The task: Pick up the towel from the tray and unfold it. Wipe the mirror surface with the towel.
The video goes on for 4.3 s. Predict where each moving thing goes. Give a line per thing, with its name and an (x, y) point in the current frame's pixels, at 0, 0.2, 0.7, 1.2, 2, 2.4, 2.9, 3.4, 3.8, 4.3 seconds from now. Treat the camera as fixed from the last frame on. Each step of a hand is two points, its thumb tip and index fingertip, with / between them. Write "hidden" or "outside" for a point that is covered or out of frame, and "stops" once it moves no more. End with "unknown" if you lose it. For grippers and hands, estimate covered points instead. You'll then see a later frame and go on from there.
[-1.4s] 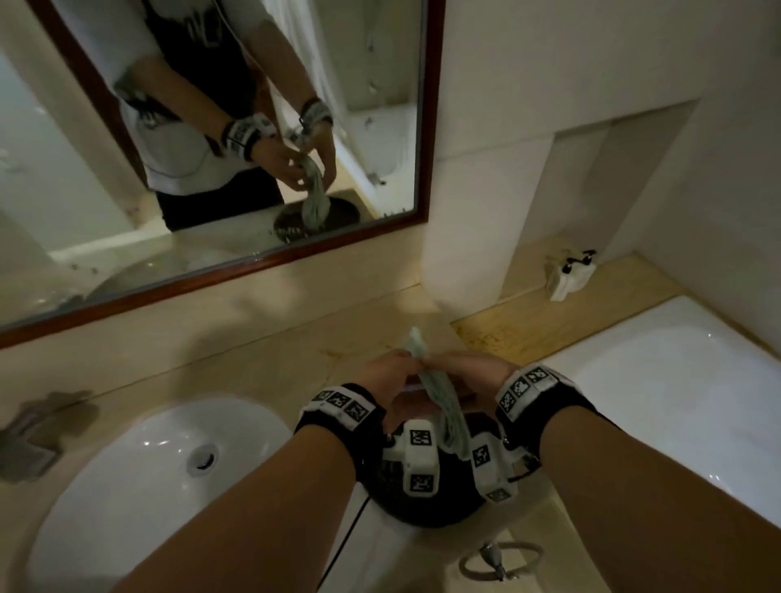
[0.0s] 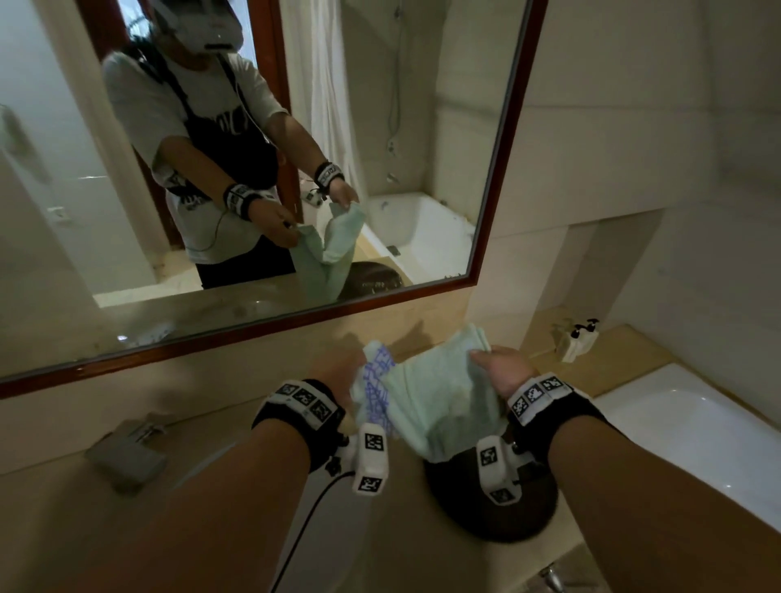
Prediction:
light green towel with blue patterned stripe: (433, 397) (438, 402) (392, 353) (420, 315) (474, 197) (602, 57) outside outside outside outside
left hand: (368, 358)/(369, 358) (381, 319)/(387, 318) (400, 269)/(403, 260) (382, 232)/(369, 248) (430, 43)/(439, 54) outside outside outside outside outside
right hand: (470, 351)/(469, 361) (489, 361)/(491, 355) (412, 292)/(415, 297) (408, 225)/(443, 239) (475, 103)/(478, 59) outside outside outside outside outside

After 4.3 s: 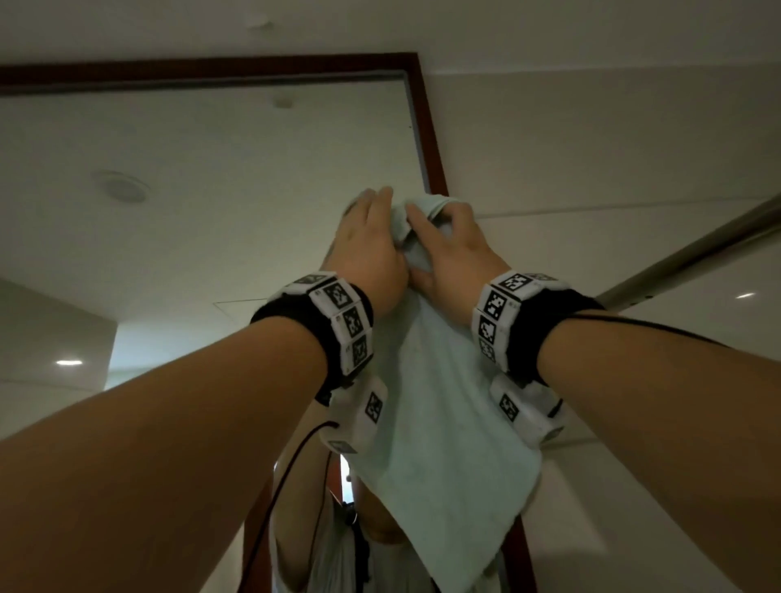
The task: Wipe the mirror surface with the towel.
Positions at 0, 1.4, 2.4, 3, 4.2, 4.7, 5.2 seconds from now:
light green towel with blue patterned stripe: (437, 391) (430, 404) (470, 508) (464, 547) outside outside outside
left hand: (395, 242)/(388, 190) (397, 263)/(396, 210) (432, 365)/(416, 299) (426, 418)/(421, 343) outside outside outside
right hand: (401, 266)/(412, 204) (407, 284)/(413, 232) (429, 344)/(429, 309) (445, 392)/(432, 368) outside outside outside

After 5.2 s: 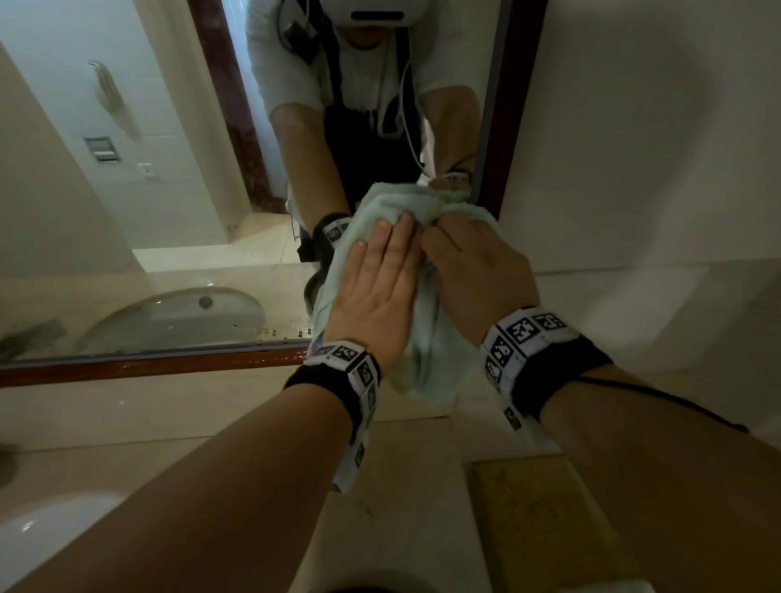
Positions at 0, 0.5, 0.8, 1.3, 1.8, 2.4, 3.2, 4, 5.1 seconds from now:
light green towel with blue patterned stripe: (425, 300) (423, 346) (418, 382) (440, 419) outside hidden hidden hidden hidden
left hand: (407, 284)/(409, 229) (398, 344)/(409, 295) (397, 389)/(412, 352) (406, 355)/(428, 336) outside unknown
right hand: (431, 257)/(424, 242) (427, 319)/(418, 306) (417, 358)/(410, 331) (461, 341)/(444, 330) outside unknown

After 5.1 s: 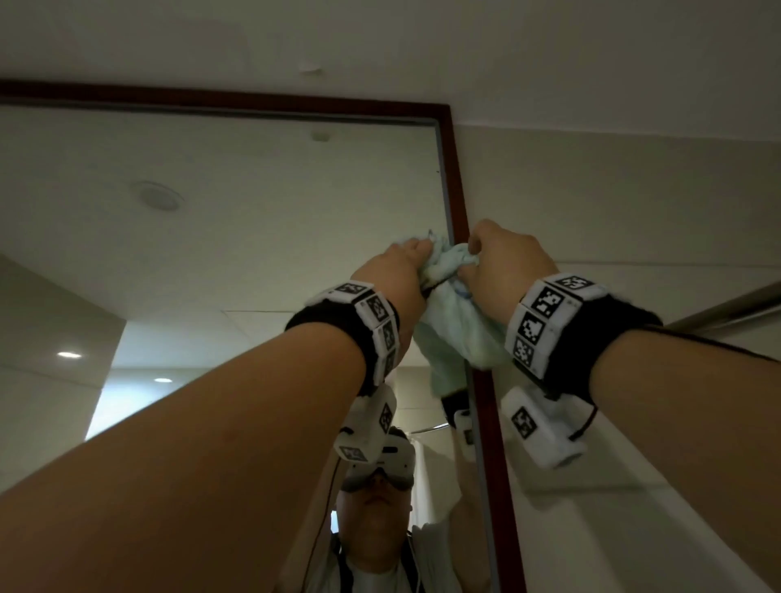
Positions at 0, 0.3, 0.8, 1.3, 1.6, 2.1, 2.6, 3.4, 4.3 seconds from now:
light green towel with blue patterned stripe: (454, 300) (451, 299) (442, 284) (449, 314) (459, 367) (468, 473) outside outside outside
left hand: (425, 291)/(429, 234) (434, 287)/(430, 236) (429, 271)/(429, 239) (438, 313)/(440, 290) (438, 379)/(450, 338) (450, 490)/(462, 446) outside outside unknown
right hand: (470, 259)/(477, 249) (441, 299)/(452, 244) (444, 282)/(432, 239) (449, 319)/(440, 279) (463, 383)/(442, 346) (476, 498)/(458, 443) outside outside unknown

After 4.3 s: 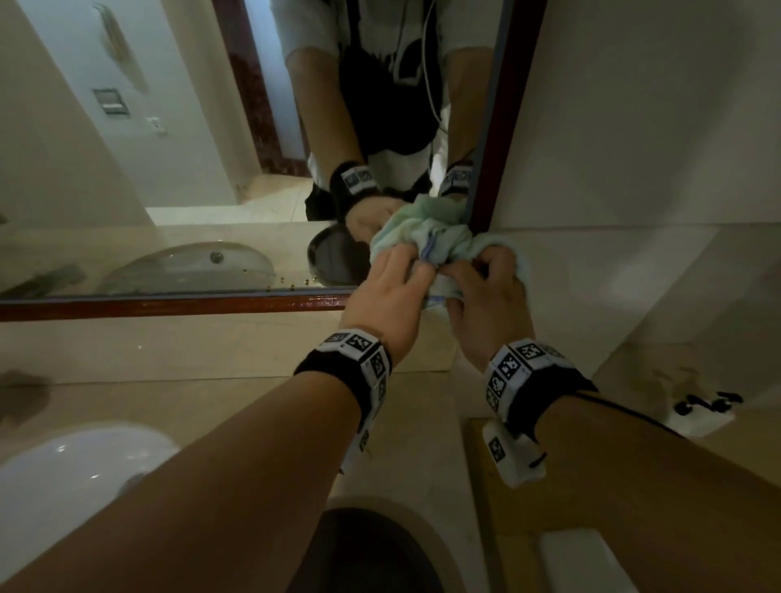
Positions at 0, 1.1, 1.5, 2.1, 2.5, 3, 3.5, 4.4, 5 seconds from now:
light green towel with blue patterned stripe: (442, 257) (326, 270) (240, 280) (259, 185) outside hidden hidden (433, 236) (345, 295)
left hand: (413, 299)/(424, 271) (277, 339)/(306, 296) (206, 348)/(221, 302) (253, 200)/(272, 184) unknown
right hand: (453, 298)/(449, 272) (316, 305)/(323, 280) (238, 318)/(235, 299) (234, 59)/(245, 45) unknown

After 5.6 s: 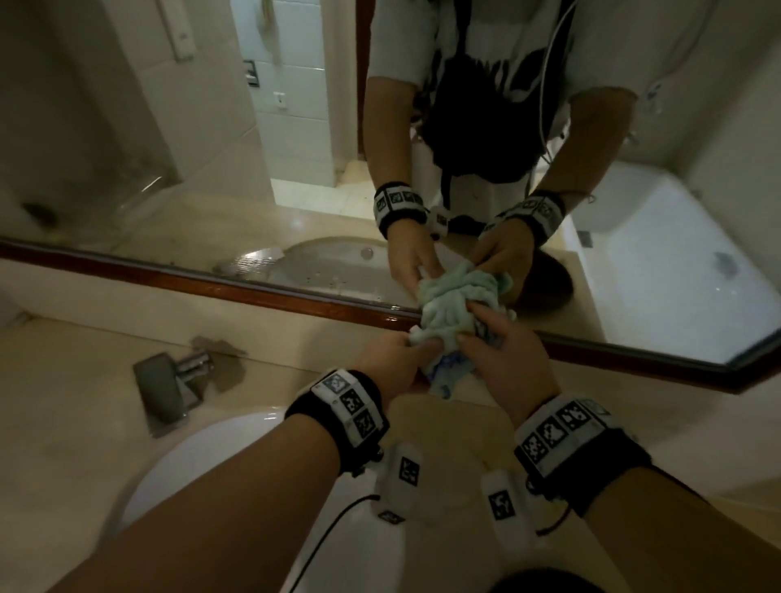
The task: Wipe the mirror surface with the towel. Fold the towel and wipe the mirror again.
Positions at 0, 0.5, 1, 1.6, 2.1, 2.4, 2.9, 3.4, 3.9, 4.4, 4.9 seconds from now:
light green towel with blue patterned stripe: (449, 333) (192, 286) (120, 264) (340, 303) (546, 393) (540, 425) (508, 429) (484, 459) (517, 430) (622, 438) (567, 349)
left hand: (440, 340)/(441, 354) (181, 283)/(186, 302) (114, 279)/(124, 283) (343, 320)/(345, 309) (520, 365)/(511, 386) (499, 339)/(467, 375) (491, 368)/(476, 370) (422, 345)/(445, 388) (447, 416)/(417, 359) (596, 398)/(574, 456) (565, 332)/(553, 325)
right hand: (460, 333)/(462, 298) (195, 284)/(192, 258) (124, 280)/(121, 240) (352, 311)/(341, 272) (581, 375)/(572, 343) (602, 381)/(596, 357) (577, 342)/(577, 268) (529, 488)/(525, 440) (596, 342)/(590, 352) (652, 336)/(630, 337) (616, 330)/(598, 312)

